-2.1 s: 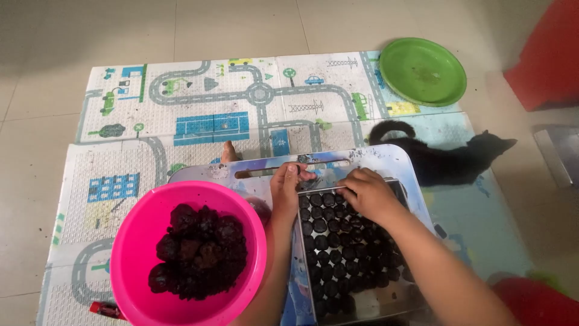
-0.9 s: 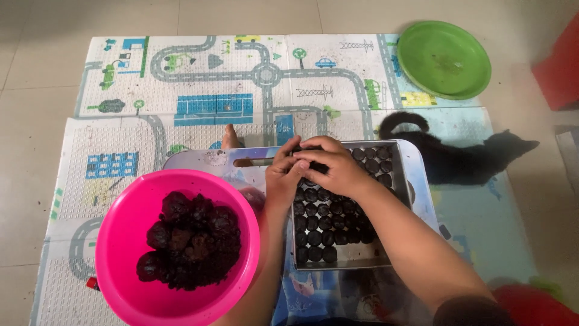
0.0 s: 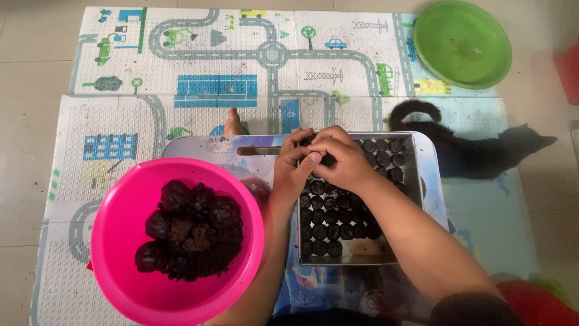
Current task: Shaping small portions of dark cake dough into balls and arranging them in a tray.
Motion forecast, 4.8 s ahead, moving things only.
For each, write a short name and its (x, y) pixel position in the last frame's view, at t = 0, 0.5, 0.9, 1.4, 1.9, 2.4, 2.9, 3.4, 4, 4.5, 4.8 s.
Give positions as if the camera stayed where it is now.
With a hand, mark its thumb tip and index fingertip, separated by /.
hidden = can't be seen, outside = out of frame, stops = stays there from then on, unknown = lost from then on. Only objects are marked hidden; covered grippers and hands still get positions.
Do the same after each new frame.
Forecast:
right hand: (308, 156)/(308, 147) (307, 157)/(302, 145) (308, 160)/(299, 143) (307, 157)/(306, 146) (306, 162)/(304, 141) (306, 159)/(301, 141) (306, 159)/(302, 132) (306, 160)/(302, 143) (305, 161)/(303, 145) (312, 155)/(310, 146) (307, 153)/(306, 142)

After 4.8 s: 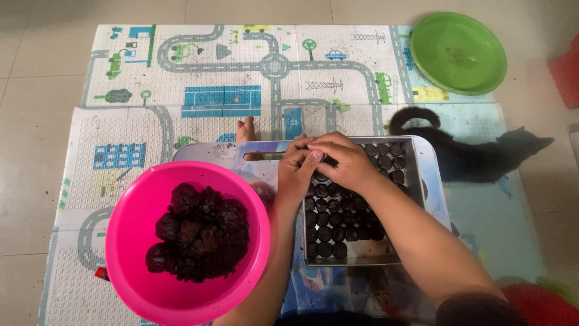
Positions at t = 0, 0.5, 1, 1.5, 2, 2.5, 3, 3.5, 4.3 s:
small piece of dark dough: (309, 149) (309, 149) (315, 150) (312, 149) (312, 149) (314, 151) (317, 152) stops

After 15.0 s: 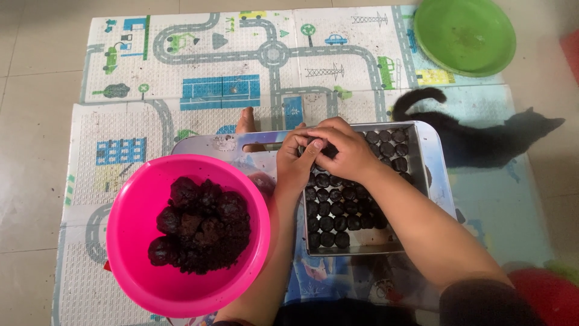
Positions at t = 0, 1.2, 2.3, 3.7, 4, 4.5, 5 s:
left hand: (321, 140)/(314, 152) (311, 133)/(313, 149) (307, 134)/(313, 150) stops

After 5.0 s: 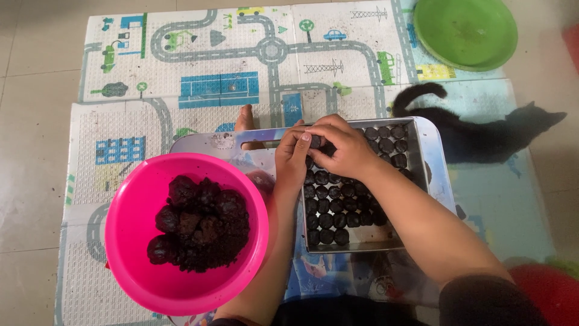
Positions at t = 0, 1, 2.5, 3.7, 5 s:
left hand: (305, 131)/(312, 146) (316, 134)/(318, 143) (315, 135)/(316, 147) (313, 140)/(313, 145) (309, 140)/(313, 148)

